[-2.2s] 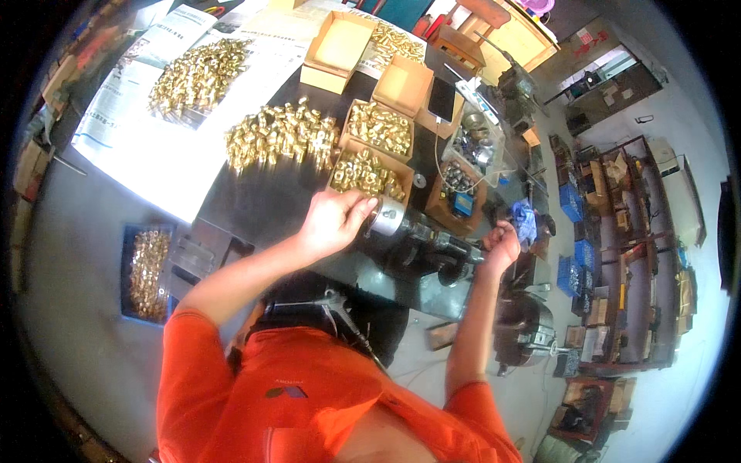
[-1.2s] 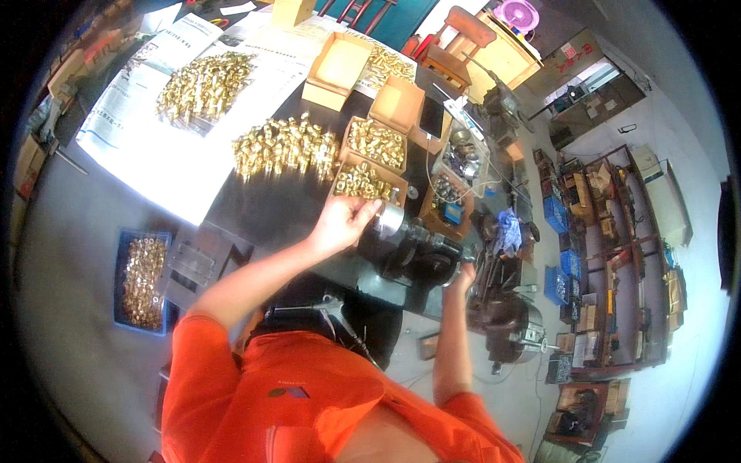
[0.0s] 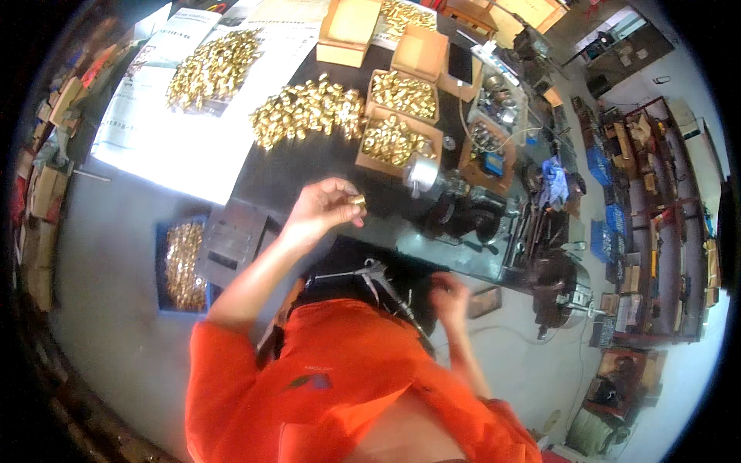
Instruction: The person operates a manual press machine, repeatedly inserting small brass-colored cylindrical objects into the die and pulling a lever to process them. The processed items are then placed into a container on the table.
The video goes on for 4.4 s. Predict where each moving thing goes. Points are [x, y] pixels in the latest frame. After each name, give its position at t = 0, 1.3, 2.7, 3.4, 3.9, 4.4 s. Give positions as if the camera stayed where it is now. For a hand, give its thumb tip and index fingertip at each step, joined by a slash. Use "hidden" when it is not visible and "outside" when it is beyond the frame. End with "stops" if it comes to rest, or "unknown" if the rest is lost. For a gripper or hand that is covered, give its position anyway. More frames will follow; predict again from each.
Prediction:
silver air blow gun: [373, 271] [412, 293] [403, 296] [361, 271] stops
metal machine crank handle: [486, 247] [486, 247] [486, 247] [486, 247] [504, 239] [503, 244]
small brass fitting: [358, 200] [327, 254] [327, 278] [372, 181] [410, 168] [410, 169]
left hand: [358, 206]/[358, 197] [330, 260]/[328, 252] [329, 270]/[326, 277] [372, 191]/[371, 177] [409, 170]/[411, 167] [410, 173]/[412, 170]
right hand: [440, 290]/[439, 276] [409, 315]/[401, 307] [410, 317]/[411, 313] [437, 296]/[426, 278] [514, 233]/[508, 226] [522, 240]/[515, 237]

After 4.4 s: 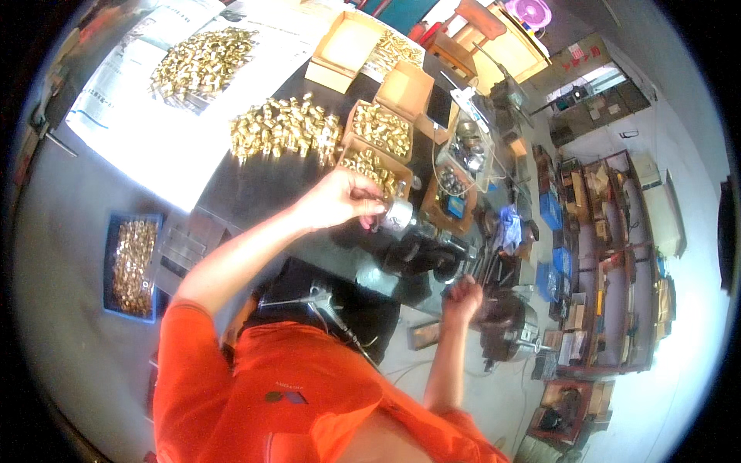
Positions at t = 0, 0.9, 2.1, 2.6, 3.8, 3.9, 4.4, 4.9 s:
metal machine crank handle: [463, 285] [463, 264] [471, 253] [463, 289] [460, 287] [462, 288] [472, 292] [487, 243]
left hand: [382, 210]/[383, 207] [377, 210]/[380, 203] [385, 192]/[382, 197] [323, 160]/[317, 152] [378, 207]/[381, 203] stops
right hand: [474, 279]/[467, 276] [466, 254]/[459, 247] [473, 240]/[467, 240] [474, 284]/[469, 283] [469, 278]/[465, 276] [473, 281]/[468, 279] [485, 284]/[480, 282] [497, 230]/[490, 226]

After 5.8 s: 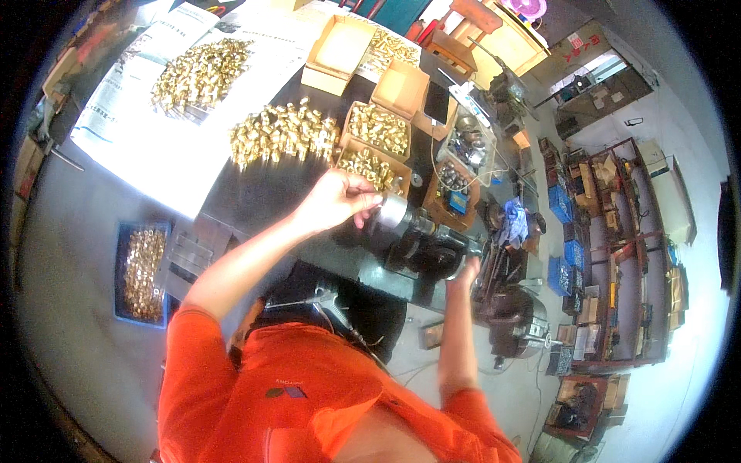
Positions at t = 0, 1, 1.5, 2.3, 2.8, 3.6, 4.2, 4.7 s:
metal machine crank handle: [471, 262] [490, 242] [460, 295] [454, 282] stops
small brass fitting: [376, 203] [354, 163] hidden hidden hidden hidden hidden hidden
handful of brass fittings: hidden hidden hidden [323, 139] [323, 140] [311, 171] [296, 179] [287, 178]
left hand: [380, 200]/[378, 205] [360, 165]/[355, 167] [298, 182]/[297, 183] [291, 192]/[290, 186] [335, 140]/[336, 119] [319, 166]/[325, 160] [305, 204]/[308, 190] [317, 213]/[320, 207]
right hand: [473, 249]/[468, 245] [503, 231]/[497, 227] [473, 292]/[471, 286] [465, 284]/[466, 267] stops

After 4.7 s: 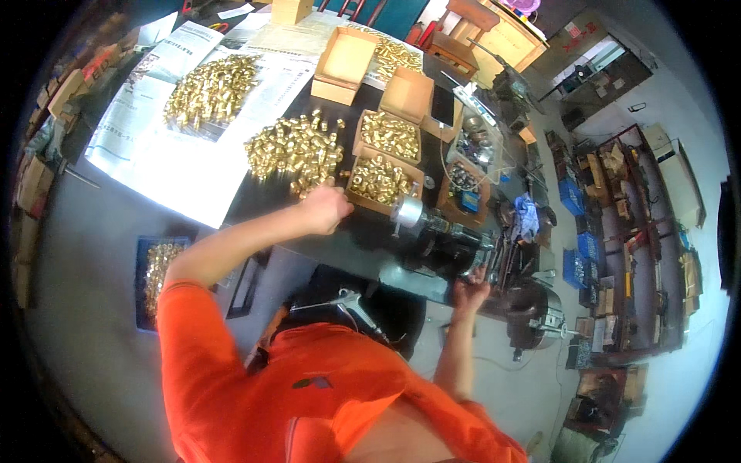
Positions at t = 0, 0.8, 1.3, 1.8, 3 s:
metal machine crank handle: [472, 280] [478, 281] [483, 281] [512, 246] [481, 280]
small brass fitting: [348, 208] [378, 208] [394, 207] stops
left hand: [337, 219]/[339, 214] [375, 209]/[379, 204] [392, 209]/[398, 203] [390, 213]/[396, 203] [388, 203]/[390, 201]
right hand: [483, 279]/[482, 264] [484, 273]/[481, 268] [492, 276]/[487, 271] [525, 238]/[519, 234] [492, 274]/[488, 271]

